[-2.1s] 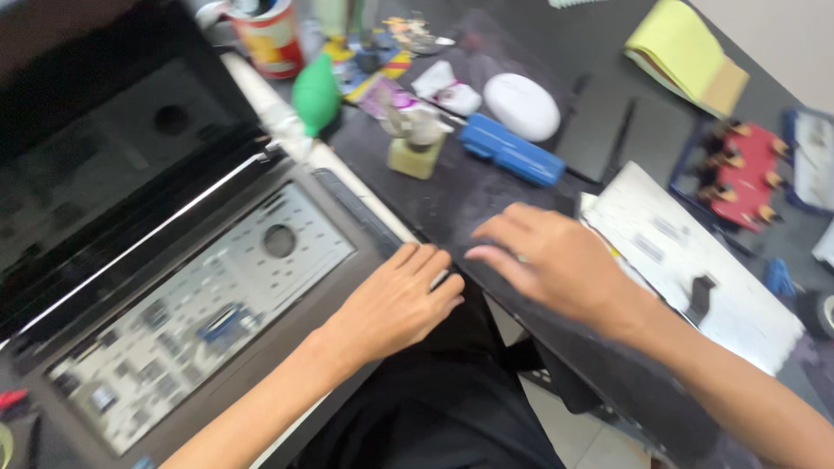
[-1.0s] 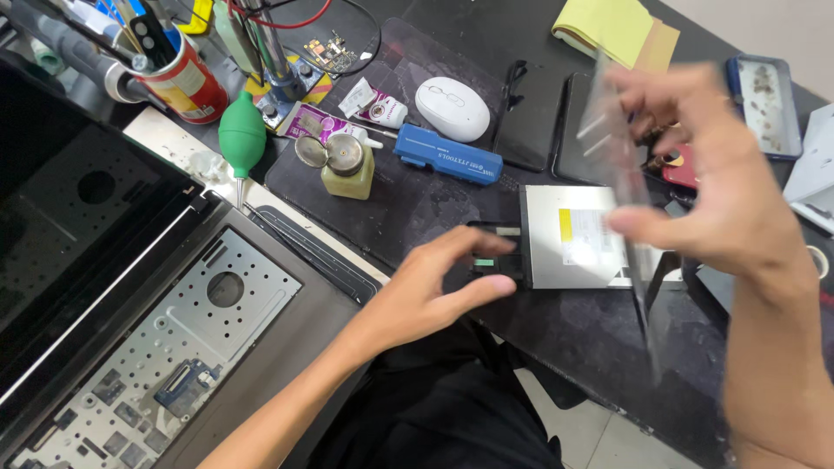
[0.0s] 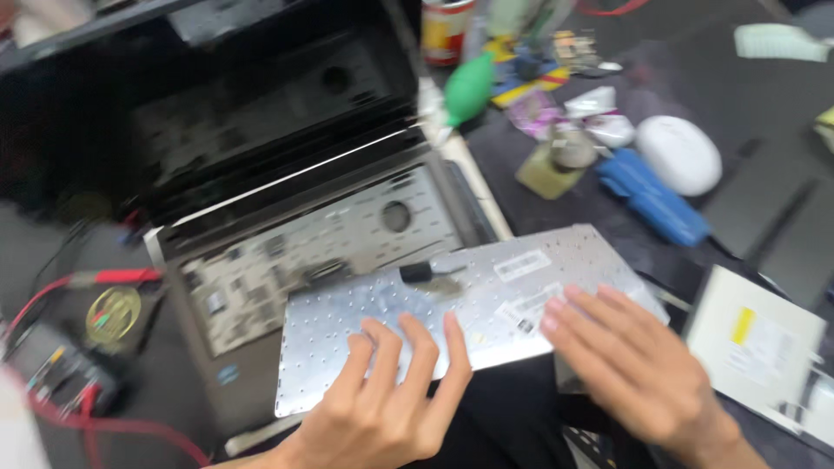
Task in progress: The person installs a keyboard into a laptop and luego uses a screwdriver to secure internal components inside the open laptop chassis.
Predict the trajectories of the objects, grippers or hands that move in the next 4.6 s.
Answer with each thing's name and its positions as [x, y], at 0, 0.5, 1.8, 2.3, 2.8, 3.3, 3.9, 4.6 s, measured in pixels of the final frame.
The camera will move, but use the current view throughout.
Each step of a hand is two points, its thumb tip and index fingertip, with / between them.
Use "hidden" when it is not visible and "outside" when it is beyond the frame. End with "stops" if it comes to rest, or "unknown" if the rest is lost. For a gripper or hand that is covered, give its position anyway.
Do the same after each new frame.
black laptop keyboard with silver backing: [463, 317] [327, 327] [327, 331] [323, 327] [311, 322] [321, 320] stops
left hand: [428, 361]/[444, 310] [366, 401]/[321, 348] [319, 263]/[333, 268] [325, 267]/[315, 243] [288, 264]/[295, 255] [294, 305]/[313, 269] [297, 306]/[311, 271] [307, 303]/[322, 270]
right hand: [575, 344]/[556, 313] [452, 339]/[421, 318] [385, 266]/[348, 264] [371, 274]/[369, 261] [365, 273]/[375, 262] [367, 272]/[380, 260] [365, 272]/[376, 259] [364, 273]/[372, 258]

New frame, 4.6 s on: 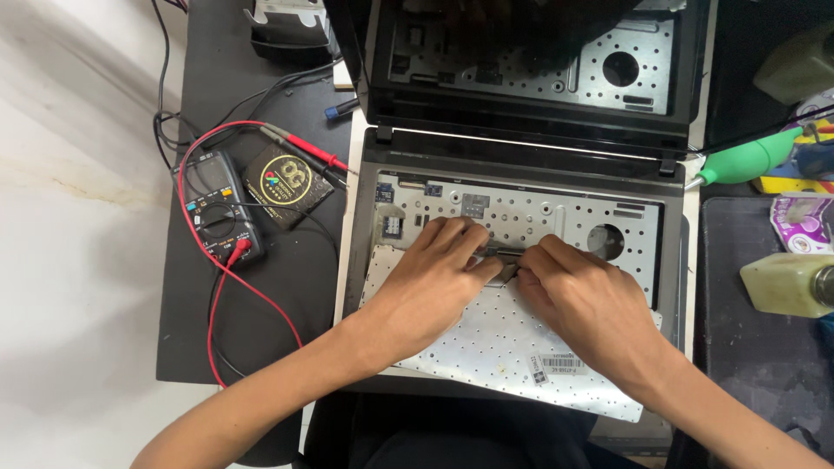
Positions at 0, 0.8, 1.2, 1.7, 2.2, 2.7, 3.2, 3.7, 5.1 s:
black laptop keyboard with silver backing: [503, 332] [503, 326] [504, 331] [504, 331] [506, 332] [502, 327] [500, 331] [526, 297] [529, 245]
left hand: [459, 283]/[490, 260] [465, 289]/[492, 249] [463, 291]/[502, 259] [482, 300]/[502, 257] [483, 298]/[498, 258] [456, 303]/[483, 260] [443, 376]/[488, 293] [415, 308]/[427, 281] [448, 228]/[426, 178]
right hand: [524, 282]/[538, 272] [551, 314]/[525, 258] [546, 318]/[531, 258] [542, 319]/[530, 270] [540, 309]/[529, 257] [538, 306]/[524, 257] [565, 428]/[561, 322] [696, 352]/[696, 318] [597, 269]/[658, 198]

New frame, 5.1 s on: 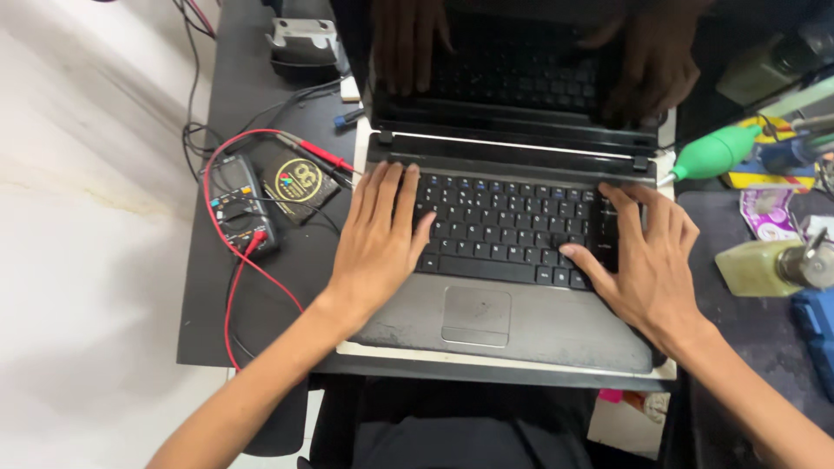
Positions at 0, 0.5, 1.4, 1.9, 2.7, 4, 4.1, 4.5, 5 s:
left hand: [431, 214]/[410, 167] [386, 229]/[373, 203] [450, 208]/[444, 171] [549, 238]/[571, 203] [512, 244]/[529, 206] [443, 244]/[452, 193] [439, 248]/[455, 201] [433, 273]/[454, 225] [434, 277]/[455, 228]
right hand: [565, 252]/[610, 186] [563, 249]/[604, 187] [568, 255]/[612, 193] [573, 272]/[616, 210] [550, 251]/[582, 202] [482, 258]/[471, 202] [487, 260]/[474, 201] [492, 266]/[472, 198] [505, 267]/[475, 201]

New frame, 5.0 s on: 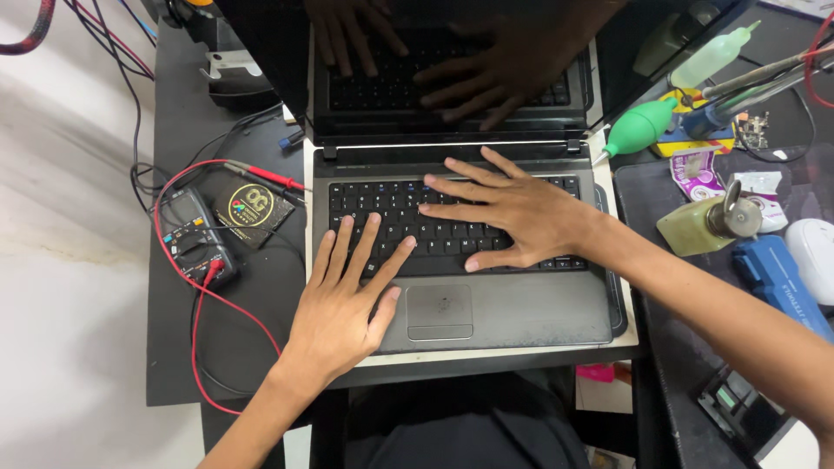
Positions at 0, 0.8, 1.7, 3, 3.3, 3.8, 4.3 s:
left hand: [396, 291]/[409, 240] [526, 254]/[541, 210] [534, 270]/[552, 218] [489, 255]/[501, 212] [468, 258]/[484, 215] [452, 267]/[464, 224] [452, 268]/[460, 224]
right hand: [465, 271]/[427, 210] [550, 281]/[592, 201] [548, 278]/[584, 196] [544, 255]/[558, 196] [526, 282]/[551, 216] [537, 319]/[566, 252] [546, 278]/[576, 206]

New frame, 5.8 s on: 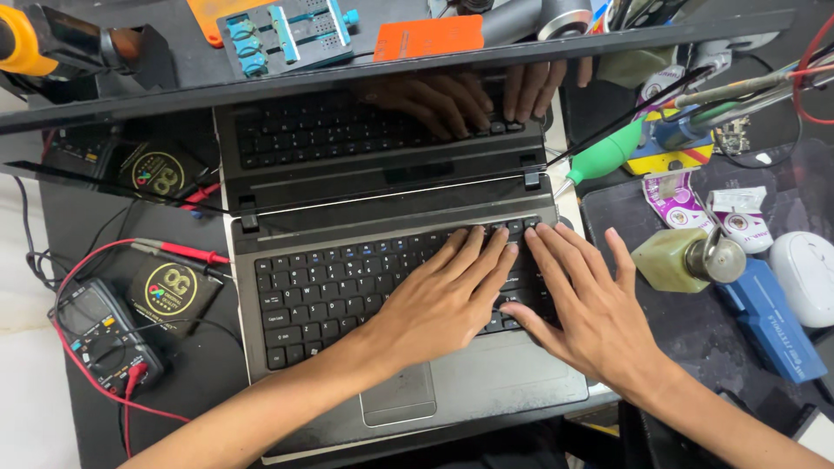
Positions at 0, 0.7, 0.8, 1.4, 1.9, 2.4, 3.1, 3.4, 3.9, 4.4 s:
left hand: [488, 300]/[504, 244] [488, 295]/[504, 237] [489, 295]/[503, 235] [485, 293]/[504, 233] [496, 289]/[520, 227] [491, 285]/[512, 228] [488, 315]/[498, 255] [474, 330]/[486, 268] [339, 350]/[321, 292] [321, 345]/[285, 291]
right hand: [509, 309]/[535, 235] [506, 302]/[529, 233] [506, 304]/[528, 235] [528, 239]/[552, 178] [572, 265]/[575, 227] [569, 275]/[534, 225] [524, 304]/[526, 247] [523, 299]/[526, 243] [515, 312]/[522, 252] [500, 327]/[504, 260]

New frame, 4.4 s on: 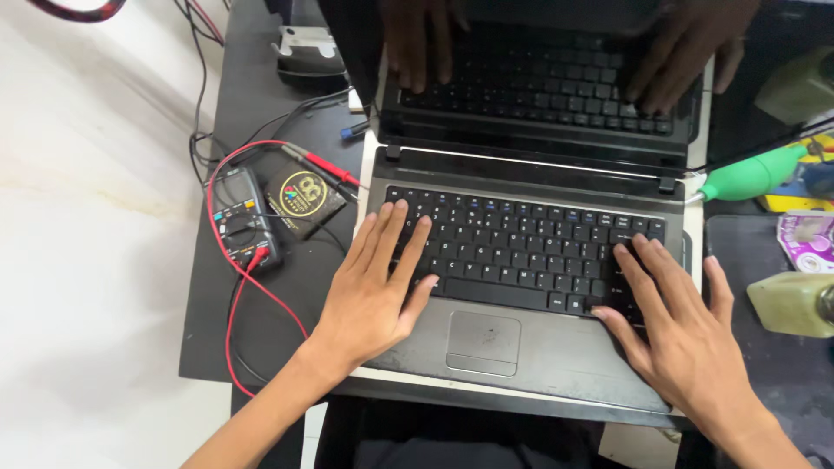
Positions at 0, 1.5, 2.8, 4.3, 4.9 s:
left hand: [434, 279]/[425, 219] [452, 284]/[438, 217] [459, 279]/[470, 228] [544, 312]/[569, 249] [547, 281]/[566, 224]
right hand: [600, 315]/[625, 252] [595, 302]/[644, 233] [608, 315]/[610, 260] outside [747, 113]/[783, 62]

